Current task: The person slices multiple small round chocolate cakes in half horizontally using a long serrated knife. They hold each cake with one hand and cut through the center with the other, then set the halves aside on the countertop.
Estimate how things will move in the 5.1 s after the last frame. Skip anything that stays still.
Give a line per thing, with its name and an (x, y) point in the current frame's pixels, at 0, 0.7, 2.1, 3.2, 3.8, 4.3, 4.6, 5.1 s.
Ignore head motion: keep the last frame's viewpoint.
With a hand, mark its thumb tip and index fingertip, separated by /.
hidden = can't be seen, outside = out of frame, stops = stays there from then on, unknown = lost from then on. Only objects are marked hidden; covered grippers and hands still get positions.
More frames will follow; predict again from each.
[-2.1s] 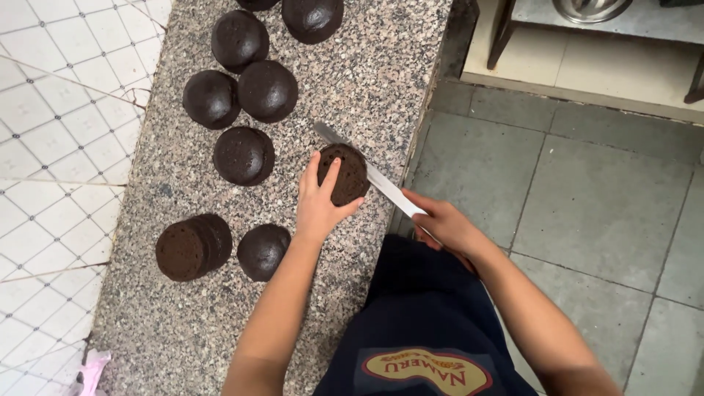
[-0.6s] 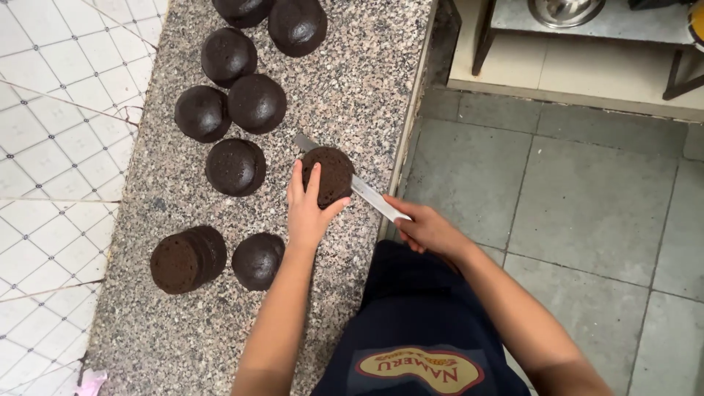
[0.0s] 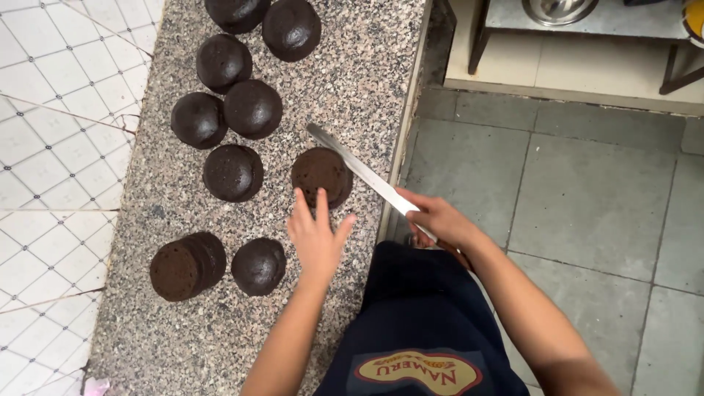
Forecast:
long serrated knife: (387, 192) (383, 206) (394, 257) (402, 237) (430, 224) (421, 209) (392, 209) (377, 200)
flat-topped round chocolate cake: (321, 178) (321, 177) (319, 176) (155, 183) (166, 199) stops
small round chocolate cake: (253, 109) (253, 109) (253, 109) (253, 109) (268, 101) (331, 188) (335, 194) (335, 193)
left hand: (356, 216)/(319, 187) (342, 206)/(316, 174) (312, 160)/(280, 150) (132, 181)/(138, 172) (271, 73)/(238, 69) (326, 193)/(295, 177) (353, 223)/(315, 177) (355, 224)/(329, 173)
right hand: (411, 217)/(396, 190) (406, 225)/(393, 200) (433, 279)/(413, 257) (435, 265)/(423, 241) (454, 256)/(446, 231) (430, 232)/(425, 201) (401, 224)/(394, 196) (384, 215)/(379, 188)

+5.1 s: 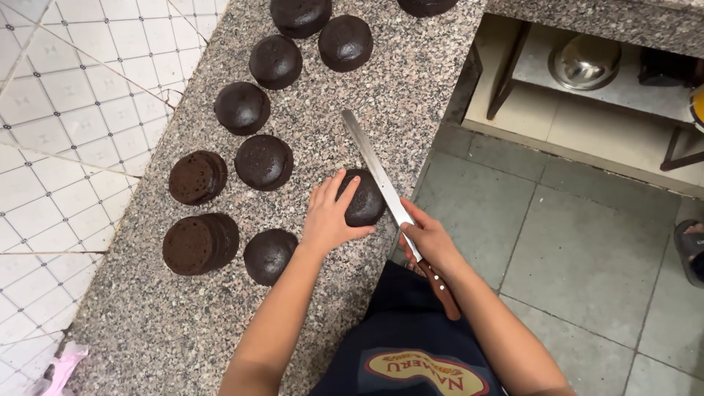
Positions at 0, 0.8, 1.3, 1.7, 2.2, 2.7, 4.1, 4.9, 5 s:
long serrated knife: (397, 211) (390, 209) (405, 208) (402, 203) (400, 207) (416, 233) (425, 224) (412, 216) (400, 208)
small round chocolate cake: (359, 198) (354, 194) (360, 182) (360, 192) (360, 184) (360, 193) (366, 177) (360, 162) (358, 161)
left hand: (372, 231)/(357, 178) (376, 223)/(354, 177) (385, 217)/(343, 176) (374, 220)/(354, 171) (379, 213)/(352, 166) (388, 218)/(340, 184) (395, 220)/(348, 180) (376, 194)/(351, 152) (375, 195)/(350, 153)
right hand: (402, 226)/(400, 200) (400, 227)/(395, 198) (416, 230)/(412, 203) (417, 229)/(408, 199) (409, 227)/(400, 198) (430, 256)/(422, 229) (437, 252)/(430, 223) (422, 238)/(414, 208) (410, 229)/(403, 200)

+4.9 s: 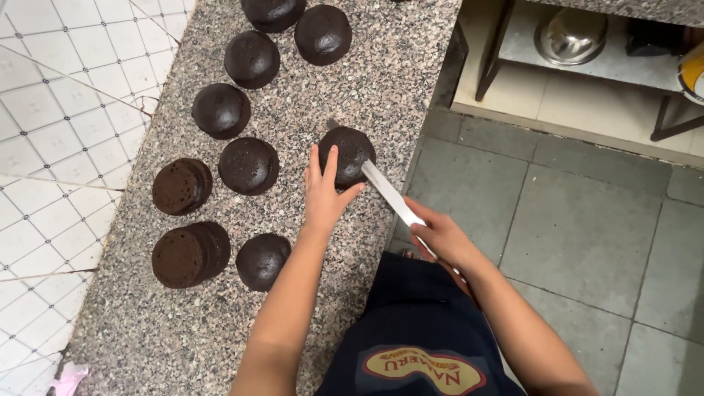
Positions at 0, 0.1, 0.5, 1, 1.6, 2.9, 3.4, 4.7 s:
long serrated knife: (403, 208) (389, 201) (406, 230) (407, 235) (381, 252) (428, 220) (407, 220) (400, 233)
small round chocolate cake: (347, 156) (344, 155) (352, 169) (361, 169) (357, 165) (360, 167) (351, 194) (346, 198)
left hand: (365, 188)/(336, 146) (364, 189)/(335, 148) (373, 203)/(335, 167) (359, 198)/(333, 174) (341, 206)/(337, 165) (372, 148)/(361, 130) (355, 204)/(333, 173) (371, 222)/(357, 186)
right hand: (414, 230)/(404, 199) (401, 222)/(392, 192) (417, 249)/(410, 220) (415, 255)/(409, 225) (403, 273)/(389, 247) (434, 243)/(434, 213) (416, 240)/(413, 212) (411, 250)/(404, 221)

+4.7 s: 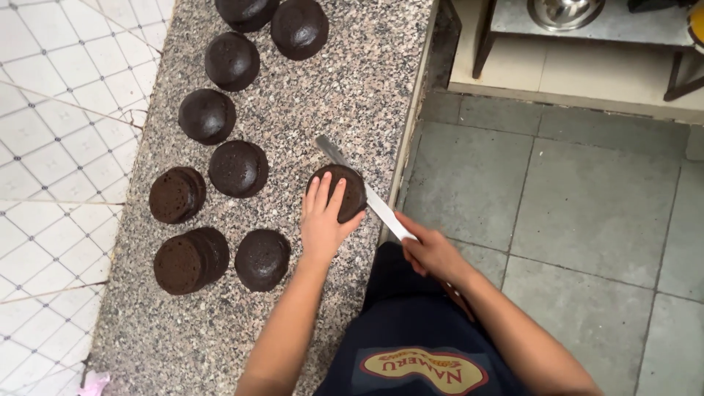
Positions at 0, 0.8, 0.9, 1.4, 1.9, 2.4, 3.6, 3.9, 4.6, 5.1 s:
long serrated knife: (394, 224) (401, 224) (405, 230) (393, 232) (389, 195) (400, 217) (414, 225) (399, 223) (371, 230) (380, 256)
small round chocolate cake: (337, 194) (331, 190) (333, 189) (329, 187) (329, 185) (330, 186) (333, 179) (328, 178) (319, 172) (323, 171)
left hand: (364, 216)/(345, 181) (353, 218)/(322, 174) (353, 217)/(323, 174) (354, 213)/(316, 173) (347, 216)/(312, 179) (350, 215)/(326, 176) (344, 208)/(321, 178) (346, 210)/(322, 179) (333, 200)/(307, 176) (304, 176)/(277, 160)
right hand: (405, 242)/(397, 212) (418, 245)/(405, 216) (422, 253)/(409, 225) (413, 254)/(401, 225) (402, 212)/(390, 185) (417, 238)/(404, 210) (427, 244)/(414, 214) (411, 241)/(400, 212) (381, 242)/(369, 215) (409, 275)/(390, 251)

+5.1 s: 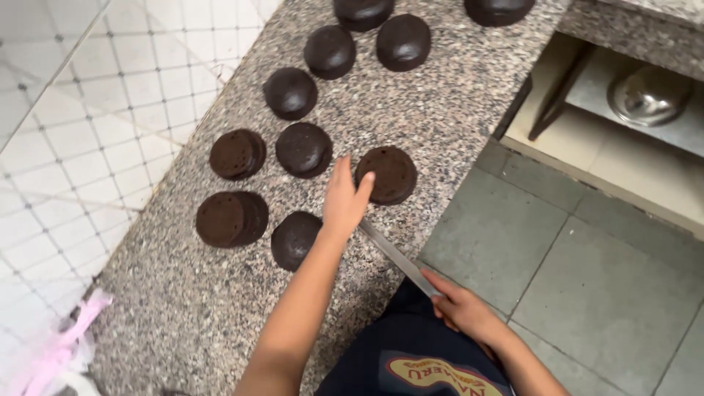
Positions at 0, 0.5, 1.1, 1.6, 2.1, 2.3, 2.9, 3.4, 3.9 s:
long serrated knife: (411, 272) (431, 276) (434, 273) (425, 263) stops
small round chocolate cake: (386, 175) (409, 174) (266, 196) (219, 145) (228, 146) (231, 141) (230, 141) (226, 139) (180, 150)
left hand: (370, 173)/(348, 151) (407, 178)/(387, 170) (249, 199)/(258, 190) (200, 139)/(208, 140) (205, 136)/(209, 143) (205, 134)/(216, 138) (221, 133)/(198, 137) (224, 134)/(192, 132) (167, 146)/(169, 139)
right hand: (435, 300)/(422, 271) (447, 301)/(436, 273) (449, 297)/(443, 272) (443, 290)/(438, 266) stops

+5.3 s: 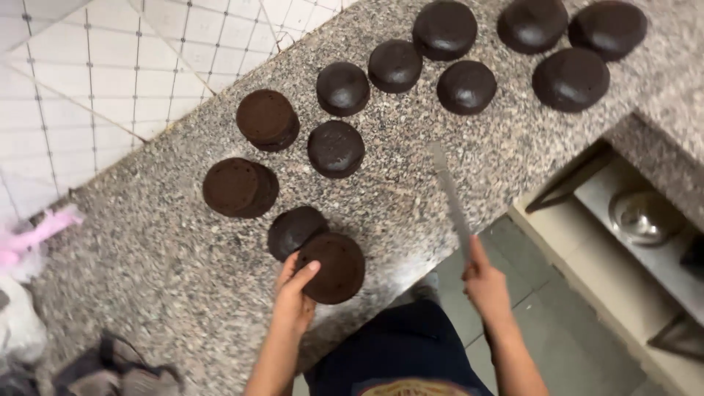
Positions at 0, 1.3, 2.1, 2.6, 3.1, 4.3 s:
long serrated knife: (464, 234) (473, 207) (482, 215) (489, 215) stops
small round chocolate cake: (330, 267) (259, 120) (270, 119) (287, 68) (299, 70) (299, 70)
domed round chocolate cake: (336, 148) (336, 148) (336, 148) (336, 148) (336, 148) (414, 159)
left hand: (315, 263)/(314, 247) (242, 112)/(239, 111) (265, 106)/(247, 100) (266, 59)/(270, 65) (282, 83)/(262, 82) (397, 193)/(382, 177)
right hand: (472, 267)/(480, 238) (490, 241)/(488, 217) (497, 246)/(499, 221) (507, 248)/(505, 224) (506, 251)/(505, 227) (502, 253)/(507, 228)

